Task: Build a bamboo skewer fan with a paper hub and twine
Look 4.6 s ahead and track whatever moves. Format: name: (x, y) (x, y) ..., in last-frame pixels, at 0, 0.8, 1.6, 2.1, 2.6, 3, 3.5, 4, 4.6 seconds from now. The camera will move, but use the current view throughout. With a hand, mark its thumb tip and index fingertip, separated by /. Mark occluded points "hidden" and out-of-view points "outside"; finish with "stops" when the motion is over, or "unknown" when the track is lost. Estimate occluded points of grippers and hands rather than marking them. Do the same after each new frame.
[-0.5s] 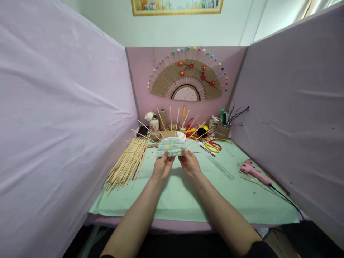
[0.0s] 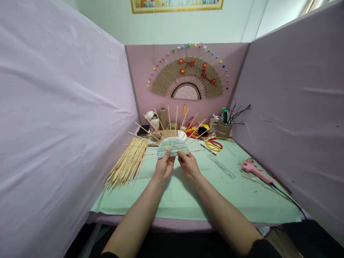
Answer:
bamboo skewer fan with pale blue semicircular hub: (173, 147) hidden (180, 157) (183, 160) (181, 163) stops
right hand: (178, 151)/(180, 150) (177, 161)/(179, 146) (183, 163)/(183, 145) (188, 153)/(188, 150) (184, 154)/(182, 143) (183, 155)/(183, 143) (184, 157)/(181, 144) (184, 157)/(182, 144) (184, 155)/(184, 140)

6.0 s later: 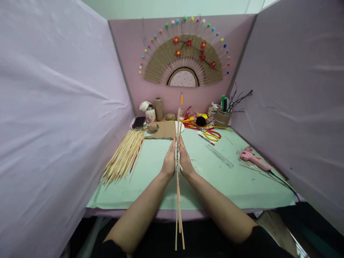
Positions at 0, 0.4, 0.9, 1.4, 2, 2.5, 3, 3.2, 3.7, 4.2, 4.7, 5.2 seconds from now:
bamboo skewer fan with pale blue semicircular hub: (177, 153) (177, 154) (179, 155) (174, 154) (166, 147) (179, 133) (172, 141) (172, 141) (172, 142) (180, 154) (178, 164) (183, 170)
left hand: (174, 143)/(177, 137) (175, 144)/(179, 137) (176, 144)/(178, 137) (167, 140)/(176, 137) (158, 141)/(164, 135) (172, 149)/(172, 139) (162, 141)/(163, 136) (161, 141)/(163, 136) (160, 141)/(162, 138) (167, 150)/(170, 148) (168, 170)/(174, 167) (186, 181)/(183, 164)

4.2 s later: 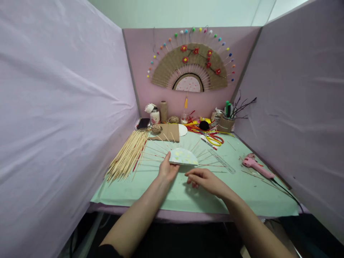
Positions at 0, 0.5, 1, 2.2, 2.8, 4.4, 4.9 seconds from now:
bamboo skewer fan with pale blue semicircular hub: (183, 156) (180, 166) (184, 172) (186, 168) stops
round jute twine ball: (156, 129) (156, 129) (156, 129) (156, 129) (156, 129) (189, 89) (165, 151)
left hand: (170, 152)/(173, 149) (170, 170)/(176, 168) (188, 182)/(185, 166) (196, 186)/(185, 163) (196, 176)/(186, 156) (173, 154)/(169, 146) (162, 145)/(167, 145)
right hand: (187, 176)/(185, 178) (191, 167)/(187, 167) (188, 177)/(185, 161) (188, 187)/(182, 165) (186, 175)/(180, 159) (187, 88)/(191, 78) (169, 138)/(169, 132)

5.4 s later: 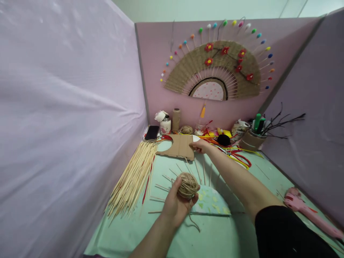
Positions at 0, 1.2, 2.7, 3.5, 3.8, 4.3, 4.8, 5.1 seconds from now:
round jute twine ball: (187, 186) (154, 172) (153, 177) (154, 178) (154, 177) (154, 175) (153, 170) (156, 160)
loosely wound jute twine ball: (187, 130) (187, 130) (183, 130) (189, 116) (196, 109) (211, 95) (208, 105) (207, 111)
brown cardboard offcut: (180, 146) (131, 171) (137, 167) stops
left hand: (181, 176)/(187, 177) (154, 165)/(154, 162) (152, 169)/(150, 167) (152, 169)/(151, 168) (153, 169)/(151, 168) (150, 171)/(151, 166) (147, 166)/(153, 163) (153, 162)/(156, 152)
right hand: (188, 139)/(189, 140) (158, 165)/(160, 166) (181, 130)/(180, 129) (189, 120)/(191, 109) unknown

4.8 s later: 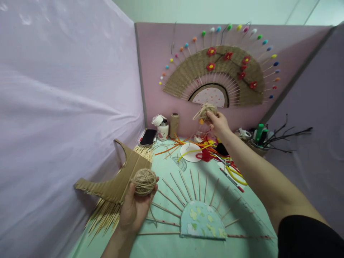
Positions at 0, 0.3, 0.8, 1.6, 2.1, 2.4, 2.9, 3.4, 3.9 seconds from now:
round jute twine ball: (144, 181) (147, 172) (165, 144) (160, 155) (168, 160) (186, 174) (193, 190) (216, 179) (207, 185)
loosely wound jute twine ball: (208, 112) (208, 119) (215, 117) (184, 132) (186, 138) stops
left hand: (136, 179)/(144, 175) (142, 175)/(148, 163) (171, 150)/(158, 134) (166, 161)/(155, 146) (174, 171)/(163, 148) (188, 185)/(181, 163) (199, 201)/(188, 174) (192, 202)/(190, 189) (196, 201)/(185, 171)
right hand: (206, 110)/(210, 111) (205, 122)/(211, 116) (211, 123)/(218, 115) (184, 132)/(185, 131) (177, 150)/(173, 148) (197, 179)/(191, 168) (203, 204)/(198, 181) (210, 189)/(223, 172) (215, 195)/(209, 181)

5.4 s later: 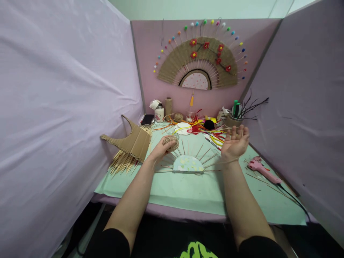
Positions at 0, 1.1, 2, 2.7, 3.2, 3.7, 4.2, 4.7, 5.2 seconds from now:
bamboo skewer fan with pale blue semicircular hub: (188, 164) (188, 164) (188, 164) (188, 164) (188, 164) (188, 164) (188, 164) (185, 152) (186, 154)
round jute twine ball: (169, 142) (151, 135) (172, 138) (164, 131) (162, 128) stops
left hand: (176, 141)/(173, 137) (142, 132)/(152, 131) (167, 134)/(168, 130) (170, 119)/(159, 114) (203, 140)/(202, 142) (181, 98)/(180, 107) (203, 136)/(200, 127) (185, 160)/(181, 148) (189, 158)/(181, 147)

